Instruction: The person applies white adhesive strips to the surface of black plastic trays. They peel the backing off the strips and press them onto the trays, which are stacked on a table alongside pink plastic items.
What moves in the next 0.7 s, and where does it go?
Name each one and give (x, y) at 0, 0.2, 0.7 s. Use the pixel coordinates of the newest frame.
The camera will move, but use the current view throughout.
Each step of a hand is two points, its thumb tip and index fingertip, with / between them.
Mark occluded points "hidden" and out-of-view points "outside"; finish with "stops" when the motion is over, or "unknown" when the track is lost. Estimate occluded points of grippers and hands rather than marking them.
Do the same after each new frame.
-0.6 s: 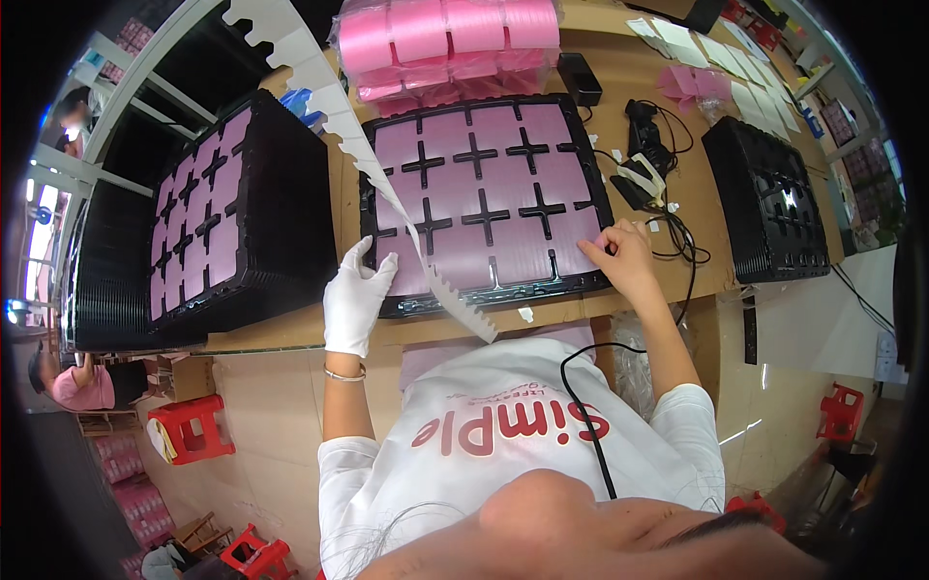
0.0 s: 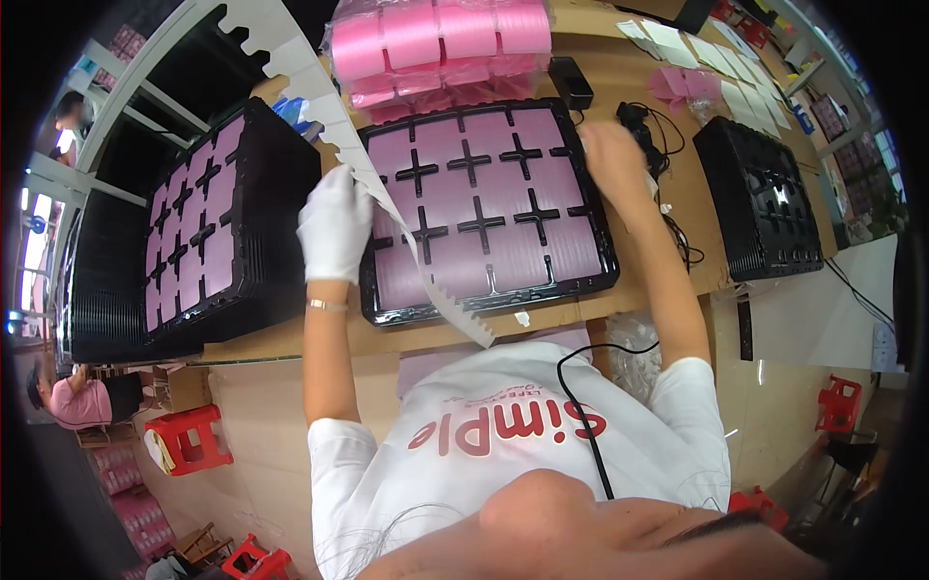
left hand: (379, 189)/(361, 170) (414, 164)/(400, 141) (411, 286)/(411, 262)
right hand: (582, 144)/(588, 139) (542, 139)/(541, 118) (582, 273)/(570, 244)

